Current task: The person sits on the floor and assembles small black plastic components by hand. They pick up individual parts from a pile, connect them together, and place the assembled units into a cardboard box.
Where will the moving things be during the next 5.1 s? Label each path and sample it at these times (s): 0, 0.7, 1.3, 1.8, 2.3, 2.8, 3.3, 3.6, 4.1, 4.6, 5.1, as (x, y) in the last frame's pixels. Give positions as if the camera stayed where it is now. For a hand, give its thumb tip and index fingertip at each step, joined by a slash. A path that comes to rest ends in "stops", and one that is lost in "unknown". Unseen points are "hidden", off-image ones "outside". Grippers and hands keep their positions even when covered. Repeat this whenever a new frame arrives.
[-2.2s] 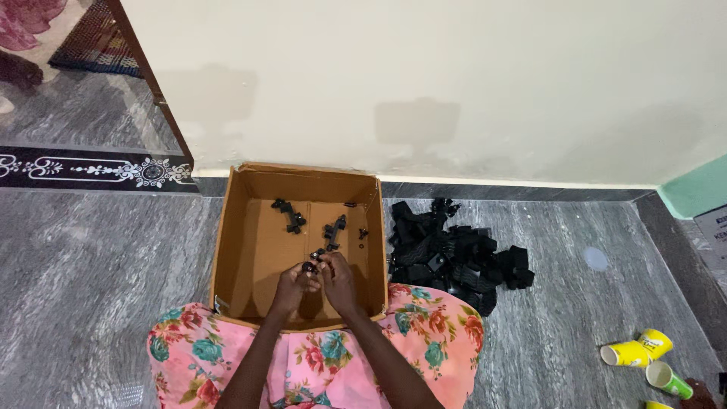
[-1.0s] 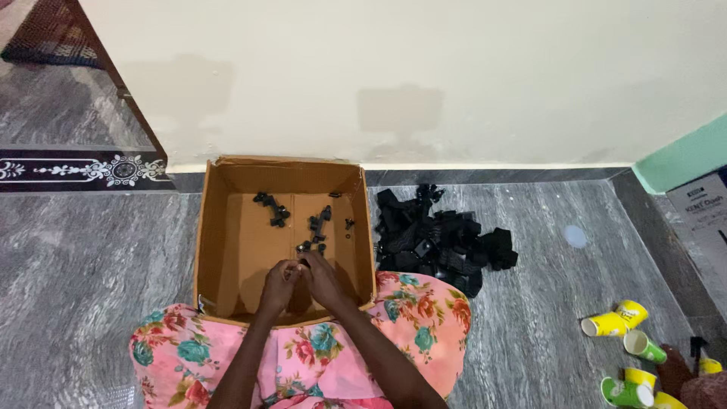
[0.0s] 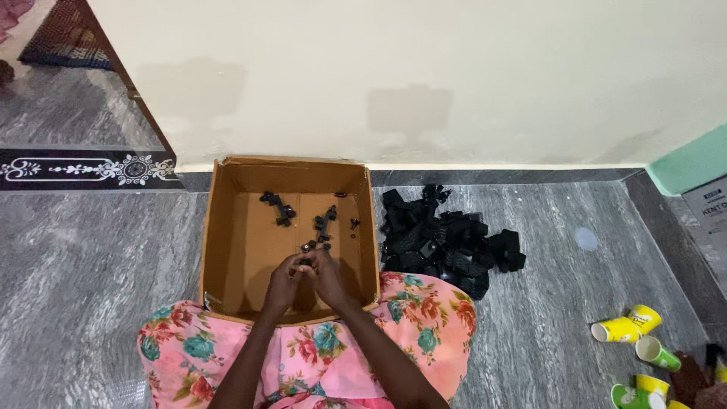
right hand: (302, 265)/(308, 256) (316, 253)/(317, 247) (315, 254)/(315, 248) (315, 251)/(316, 245) (311, 258)/(312, 247) (312, 262)/(308, 245) (316, 258)/(314, 244) (321, 258)/(318, 242) (321, 261)/(316, 243) (311, 261)/(313, 248) (315, 256)/(319, 249)

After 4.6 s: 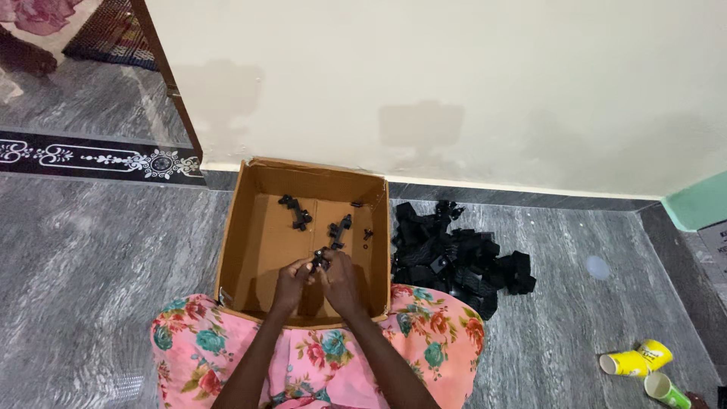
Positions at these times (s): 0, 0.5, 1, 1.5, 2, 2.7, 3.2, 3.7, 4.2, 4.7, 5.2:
small black plastic connector: (319, 264) (322, 267) (319, 266) (318, 270) (331, 286) (350, 309) stops
black head strap with plastic mount: (445, 263) (445, 263) (445, 263) (445, 263) (445, 263) (445, 263) (445, 263) (445, 263) (445, 263) (445, 263) (467, 256)
left hand: (309, 265)/(316, 261) (313, 269)/(320, 267) (313, 266)/(319, 266) (315, 270)/(313, 277) (306, 271)/(312, 272) (316, 277)/(319, 283) (408, 309)/(405, 305) (427, 268)/(423, 250) (417, 242)/(407, 228) (381, 276)/(373, 278) (376, 274)/(380, 293)
right hand: (324, 268)/(327, 255) (328, 263)/(332, 257) (323, 270)/(327, 255) (323, 268)/(325, 262) (339, 266)/(344, 250) (379, 238)/(394, 225) (381, 243)/(385, 244) (395, 237)/(397, 240) (407, 228)/(418, 226) (400, 249)/(412, 219) (463, 259)/(472, 249)

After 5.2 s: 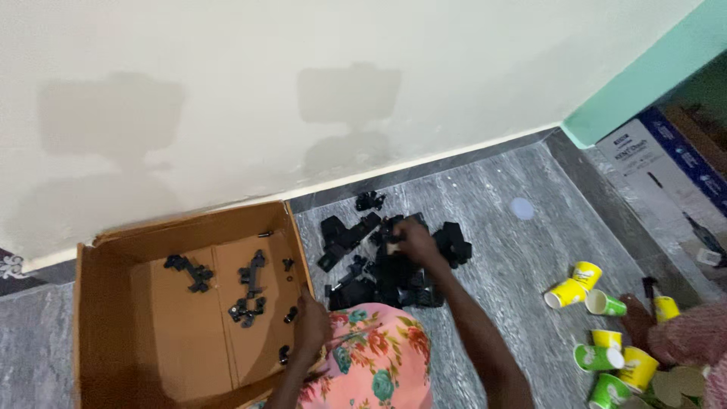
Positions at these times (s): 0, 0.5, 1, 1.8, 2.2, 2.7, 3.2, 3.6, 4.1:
black head strap with plastic mount: (396, 243) (399, 243) (396, 238) (239, 259) (246, 276) (240, 279) (242, 286) (252, 291) (242, 261)
left hand: (308, 293)/(319, 310) (315, 304)/(297, 285) (315, 298)/(298, 278) (244, 293)/(194, 248) (236, 288)/(216, 270) (216, 274)/(219, 269) (203, 276)/(219, 270) (209, 268)/(228, 267) (219, 245)/(200, 197)
right hand: (393, 248)/(399, 236) (402, 251)/(396, 236) (394, 241)/(400, 224) (254, 250)/(247, 225) (243, 253)/(247, 239) (262, 286)/(260, 259) (286, 265)/(281, 261) (291, 263)/(269, 268) (249, 256)/(243, 226)

